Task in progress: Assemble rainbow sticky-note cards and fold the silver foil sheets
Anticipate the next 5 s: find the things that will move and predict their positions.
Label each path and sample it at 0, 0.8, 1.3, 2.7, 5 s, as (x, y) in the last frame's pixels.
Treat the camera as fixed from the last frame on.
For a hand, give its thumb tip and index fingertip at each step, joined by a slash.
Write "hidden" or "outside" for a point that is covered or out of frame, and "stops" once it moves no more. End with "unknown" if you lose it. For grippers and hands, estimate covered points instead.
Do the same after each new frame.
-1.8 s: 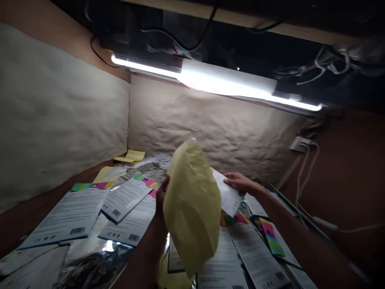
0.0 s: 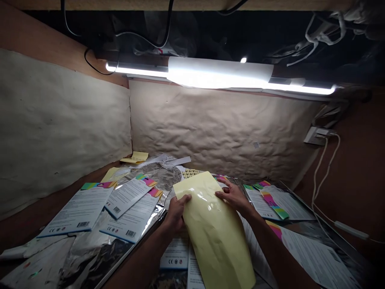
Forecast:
yellow glossy sticker backing sheet: (214, 230) (212, 243) (212, 242) (193, 251) (201, 217)
left hand: (194, 195)/(192, 192) (198, 197)/(198, 200) (198, 198)/(197, 201) (190, 202)/(186, 203) (199, 212)/(198, 205)
right hand: (216, 192)/(217, 179) (202, 200)/(196, 198) (202, 200)/(197, 198) (239, 220)/(236, 223) (154, 178)/(157, 182)

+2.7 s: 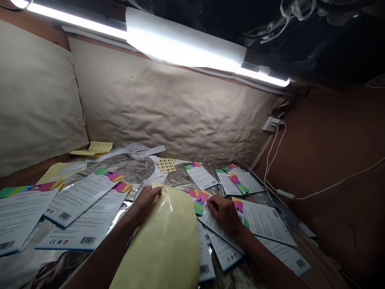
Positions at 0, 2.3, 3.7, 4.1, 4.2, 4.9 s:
yellow glossy sticker backing sheet: (165, 241) (174, 206) (179, 207) (160, 189) (152, 182) (165, 193)
rainbow-topped sticky-note card pack: (81, 197) (81, 197) (98, 148) (219, 210) (223, 218) (226, 235)
rainbow-topped sticky-note card pack: (18, 217) (18, 217) (85, 140) (208, 220) (208, 222) hidden
left hand: (162, 193)/(158, 194) (172, 202)/(172, 195) (171, 191)/(170, 191) (139, 173)/(136, 174) (132, 170)/(131, 169) (141, 172)/(143, 165)
right hand: (210, 203)/(207, 206) (118, 173)/(123, 176) (134, 127)/(143, 130) (226, 187)/(230, 189) (227, 193)/(231, 195) (182, 172)/(179, 164)

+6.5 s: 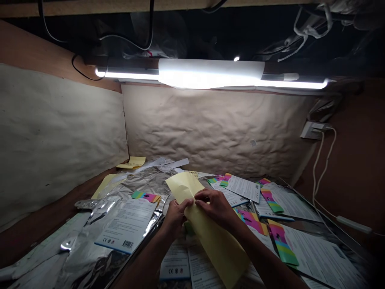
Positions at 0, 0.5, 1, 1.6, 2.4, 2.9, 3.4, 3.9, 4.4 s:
yellow glossy sticker backing sheet: (206, 227) (208, 229) (211, 218) (201, 226) (199, 224) (188, 203) (180, 198) (203, 221) (208, 228)
rainbow-topped sticky-note card pack: (260, 239) (260, 239) (260, 239) (260, 239) (260, 239) (256, 260) (258, 218) (260, 188) (260, 188)
left hand: (195, 199)/(194, 198) (195, 200)/(195, 200) (196, 202)/(194, 199) (187, 201)/(185, 200) (186, 199)/(183, 199) (176, 192)/(174, 191) (171, 190)/(169, 187) (186, 194)/(184, 192) (194, 200)/(195, 194)
right hand: (198, 201)/(191, 202) (197, 201)/(194, 200) (222, 185)/(220, 188) (256, 227)/(250, 227) (251, 238)/(243, 227) (259, 228)/(259, 215) unknown

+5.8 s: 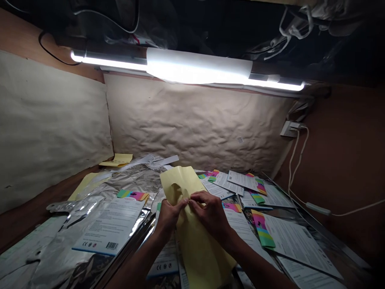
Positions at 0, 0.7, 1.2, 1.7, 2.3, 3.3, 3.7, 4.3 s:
yellow glossy sticker backing sheet: (196, 227) (186, 212) (184, 208) (177, 200) (175, 194) (199, 218) (198, 224) (198, 227)
rainbow-topped sticky-note card pack: (244, 231) (244, 231) (244, 231) (242, 242) (257, 217) (257, 185) stops
left hand: (189, 198)/(187, 197) (177, 189)/(173, 187) (176, 188)/(172, 185) (168, 185)/(164, 182) (163, 185)/(161, 179) (181, 192)/(183, 188) (185, 195)/(183, 191) (189, 195)/(188, 194)
right hand: (191, 201)/(187, 201) (231, 207)/(228, 208) (227, 214)/(223, 214) (232, 214)/(235, 213) (259, 193)/(258, 190) (202, 192)/(196, 173) (193, 192)/(189, 188) (191, 195)/(188, 199)

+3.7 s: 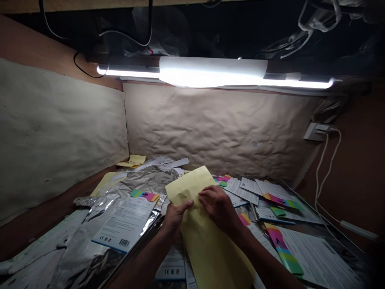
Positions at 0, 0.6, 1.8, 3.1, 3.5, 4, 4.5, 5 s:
yellow glossy sticker backing sheet: (208, 231) (207, 234) (209, 238) (208, 233) (167, 185) (162, 184) (156, 186) (153, 186)
left hand: (194, 199)/(192, 195) (198, 200)/(197, 199) (199, 202)/(197, 197) (193, 197)/(190, 191) (161, 185)/(160, 182) (152, 186)/(154, 181) (148, 188)/(151, 182) (143, 190)/(148, 184)
right hand: (203, 197)/(198, 193) (200, 200)/(197, 204) (201, 200)/(199, 202) (205, 194)/(207, 199) (216, 187)/(218, 191) (224, 206)/(226, 210) (199, 205)/(201, 209) (186, 206)/(187, 210)

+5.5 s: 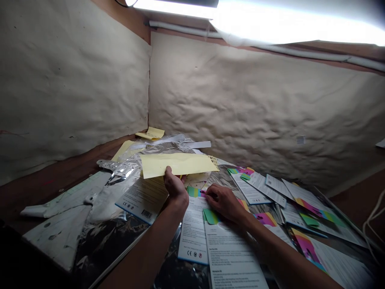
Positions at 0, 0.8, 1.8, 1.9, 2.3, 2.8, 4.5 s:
yellow glossy sticker backing sheet: (177, 165) (180, 165) (274, 194) (270, 195) (263, 207) (261, 249) (227, 201)
left hand: (169, 166)/(172, 161) (170, 166)/(174, 161) (215, 175)/(227, 180) (216, 175)/(230, 183) (235, 205)/(233, 195) (247, 214)/(253, 213) (240, 199)/(237, 196)
right hand: (208, 196)/(207, 199) (206, 208)/(200, 204) unknown

